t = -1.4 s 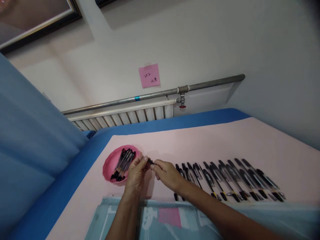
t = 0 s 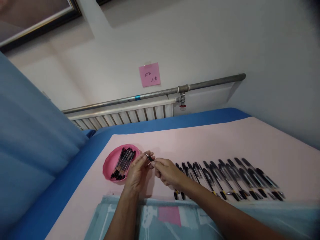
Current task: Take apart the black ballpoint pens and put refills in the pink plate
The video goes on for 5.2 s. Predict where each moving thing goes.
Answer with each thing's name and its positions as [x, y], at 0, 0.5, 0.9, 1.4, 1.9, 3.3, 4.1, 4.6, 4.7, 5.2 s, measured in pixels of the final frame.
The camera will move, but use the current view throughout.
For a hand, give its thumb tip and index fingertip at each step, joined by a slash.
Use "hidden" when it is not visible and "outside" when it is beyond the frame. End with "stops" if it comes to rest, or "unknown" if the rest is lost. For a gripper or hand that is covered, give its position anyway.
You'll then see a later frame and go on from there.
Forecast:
black ballpoint pen: [151, 160] [152, 161] [155, 166] [172, 144] [167, 145] [153, 160] [154, 162] [153, 157] [151, 157] [120, 158]
clear and black pen cap: hidden hidden hidden [167, 167] [155, 168] [147, 155] hidden hidden hidden hidden
left hand: [147, 155]/[149, 153] [147, 154]/[149, 155] [148, 156]/[148, 159] [168, 170]/[167, 165] [160, 170]/[157, 170] [152, 157]/[151, 157] [157, 160]/[154, 162] [156, 157]/[154, 156] [150, 155]/[149, 155] [123, 157]/[121, 156]
right hand: [153, 162]/[151, 168] [153, 164]/[153, 170] [152, 162]/[152, 170] [169, 142]/[168, 146] [166, 146]/[165, 150] [154, 164]/[150, 158] [157, 167]/[155, 166] [155, 163]/[151, 160] [154, 165]/[150, 158] [165, 148]/[162, 144]

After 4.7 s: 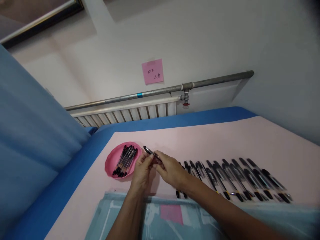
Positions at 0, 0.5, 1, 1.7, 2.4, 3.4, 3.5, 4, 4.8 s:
black ballpoint pen: [154, 155] [122, 155] hidden hidden hidden hidden hidden hidden hidden
black ballpoint pen: [176, 179] [176, 179] [176, 179] [168, 150] [172, 146] [158, 160] stops
thin pen refill: hidden hidden hidden [177, 180] [177, 178] [140, 153] [139, 153] [142, 154] hidden
left hand: [153, 153]/[151, 153] [125, 155]/[123, 154] [177, 184]/[173, 181] [172, 169]/[168, 169] [172, 179]/[170, 181] [143, 153]/[141, 150] [142, 152]/[140, 149] [144, 153]/[142, 149] [140, 151]/[142, 152]
right hand: [156, 162]/[153, 155] [168, 146]/[165, 142] [171, 146]/[168, 142] [165, 151]/[168, 157] [168, 146]/[171, 152] [157, 163]/[158, 167] [157, 164]/[158, 169] [158, 166]/[160, 170] [158, 164]/[161, 168]

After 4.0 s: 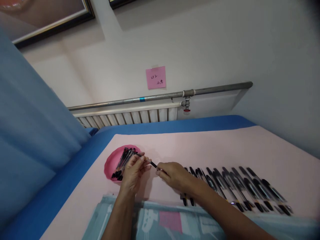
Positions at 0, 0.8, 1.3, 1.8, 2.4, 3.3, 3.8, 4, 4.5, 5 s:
black ballpoint pen: [158, 167] [158, 166] [169, 153] [169, 154] [168, 155] [159, 163] [157, 167] [156, 167] [154, 165] [156, 164]
left hand: [145, 157]/[143, 153] [142, 155]/[143, 155] [179, 195]/[181, 196] [179, 199]/[181, 201] [167, 182]/[166, 184] [148, 160]/[146, 158] [147, 161]/[146, 159] [146, 159]/[145, 159] [148, 157]/[146, 161] [148, 157]/[148, 157]
right hand: [159, 171]/[160, 175] [158, 169]/[161, 174] [166, 156]/[170, 161] [166, 157]/[169, 162] [165, 158]/[168, 163] [161, 166]/[160, 166] [158, 170]/[157, 171] [155, 169]/[155, 174] [155, 168]/[156, 171] [156, 167]/[157, 170]

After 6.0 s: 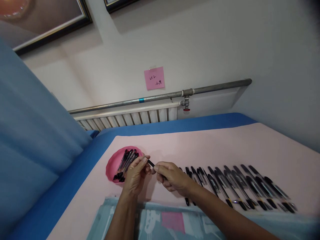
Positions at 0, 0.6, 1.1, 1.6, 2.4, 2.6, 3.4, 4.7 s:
black ballpoint pen: [154, 167] [155, 166] [155, 166] [155, 165] [155, 165] [155, 167] [168, 152] [157, 165]
clear and black pen cap: [179, 183] [179, 183] [179, 183] [179, 183] [179, 183] [179, 183] [179, 183] [145, 158]
left hand: [147, 158]/[149, 157] [149, 159]/[150, 159] [149, 158]/[150, 159] [149, 158]/[151, 156] [149, 158]/[152, 157] [151, 159]/[151, 162] [162, 164]/[163, 162] [142, 157]/[141, 157]
right hand: [155, 166]/[154, 172] [155, 168]/[157, 174] [156, 167]/[156, 175] [156, 167]/[158, 176] [156, 167]/[158, 175] [156, 168]/[156, 176] [168, 153]/[167, 156] [158, 166]/[160, 173]

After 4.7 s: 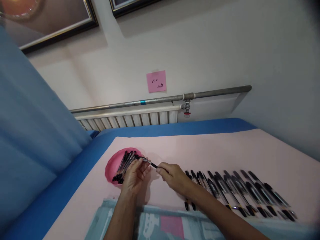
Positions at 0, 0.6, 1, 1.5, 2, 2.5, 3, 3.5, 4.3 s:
black ballpoint pen: [157, 167] [157, 167] [158, 167] [149, 162] [119, 158] hidden hidden hidden hidden
black ballpoint pen: hidden hidden hidden hidden [186, 190] [186, 190] [186, 190] [172, 165] [179, 155]
thin pen refill: hidden hidden hidden hidden hidden hidden hidden [182, 191] [173, 176]
left hand: [143, 159]/[142, 159] [154, 164]/[152, 164] [157, 165]/[154, 166] [146, 158]/[145, 157] [121, 158]/[120, 152] [169, 173]/[169, 172] [182, 190]/[178, 186] [169, 174]/[168, 177] [170, 185]/[170, 187]
right hand: [158, 169]/[159, 176] [158, 170]/[158, 171] [158, 172]/[159, 173] [155, 169]/[155, 165] [166, 159]/[165, 158] [179, 155]/[176, 156] [178, 155]/[175, 156] [169, 164]/[173, 169] [173, 155]/[176, 160]

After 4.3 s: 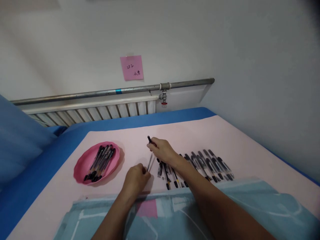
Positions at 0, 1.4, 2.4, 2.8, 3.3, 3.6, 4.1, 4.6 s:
black ballpoint pen: [153, 143] [134, 159] [135, 159] [135, 159] stops
thin pen refill: [149, 164] [120, 154] stops
left hand: [146, 173]/[146, 174] [123, 152]/[120, 150] [122, 151]/[121, 151] [122, 151]/[121, 152] [122, 152]/[120, 153] stops
right hand: [149, 144]/[152, 149] [136, 161]/[136, 163] [137, 161]/[136, 163] [136, 161]/[135, 164] [136, 161]/[137, 165] [136, 161]/[137, 166] [137, 162]/[137, 164] [135, 164]/[139, 167]

